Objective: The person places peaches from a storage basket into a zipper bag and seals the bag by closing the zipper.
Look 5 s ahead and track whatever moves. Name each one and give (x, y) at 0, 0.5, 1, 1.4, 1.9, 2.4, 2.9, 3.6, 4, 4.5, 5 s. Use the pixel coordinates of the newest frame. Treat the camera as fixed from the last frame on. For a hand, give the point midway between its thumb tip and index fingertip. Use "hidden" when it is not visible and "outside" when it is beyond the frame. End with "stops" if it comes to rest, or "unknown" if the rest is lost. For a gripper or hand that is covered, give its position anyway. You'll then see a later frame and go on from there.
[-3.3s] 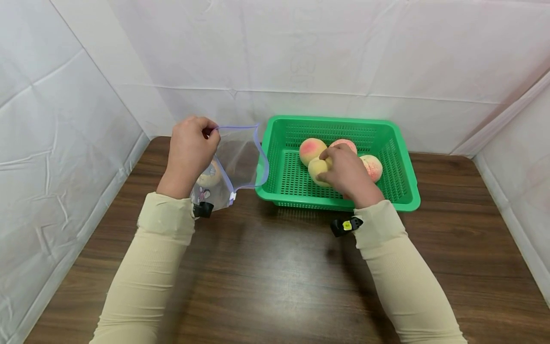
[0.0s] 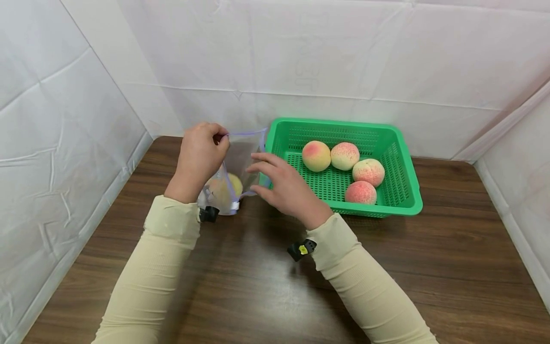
pink and yellow peach: (361, 195) (361, 195) (361, 195) (361, 195) (361, 195) hidden hidden (358, 193) (358, 192) (356, 191) (347, 183)
right hand: (246, 180) (258, 176) (270, 175) (287, 175) (306, 173) (322, 174) (332, 179) (343, 187) (342, 190) (339, 188) (334, 177)

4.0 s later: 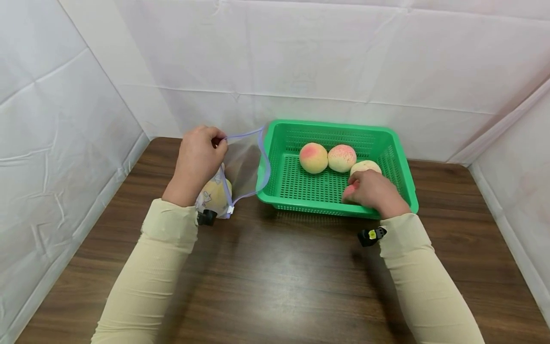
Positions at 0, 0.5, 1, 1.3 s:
pink and yellow peach: (355, 194) (353, 192) (344, 185) (338, 179)
right hand: (339, 192) (337, 190) (331, 179) (326, 173)

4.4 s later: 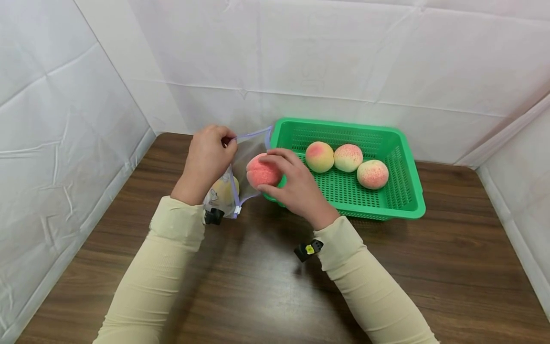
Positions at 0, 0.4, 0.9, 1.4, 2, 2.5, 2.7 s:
clear zipper bag with purple seal: (235, 174) (235, 173) (236, 173) (237, 173) (236, 173) (226, 163) (220, 155)
pink and yellow peach: (264, 172) (242, 182) (242, 182) (242, 182) (242, 182) (235, 181) (232, 177)
left hand: (232, 143) (230, 141) (229, 141) (230, 141) (228, 141) (201, 119) (184, 107)
right hand: (256, 174) (254, 177) (266, 176) (275, 172) (268, 177) (258, 151) (256, 138)

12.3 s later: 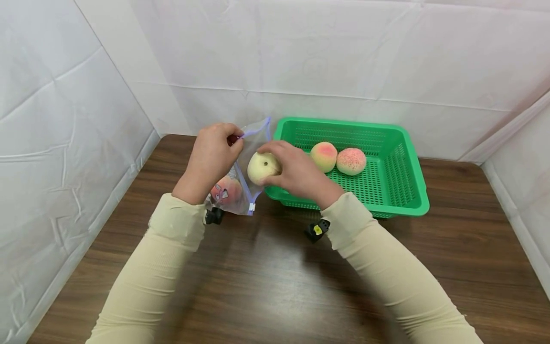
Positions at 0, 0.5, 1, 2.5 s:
pale peach with pink speckles: (264, 169) (261, 169) (262, 157) (242, 169)
right hand: (255, 168) (252, 169) (258, 157) (284, 154)

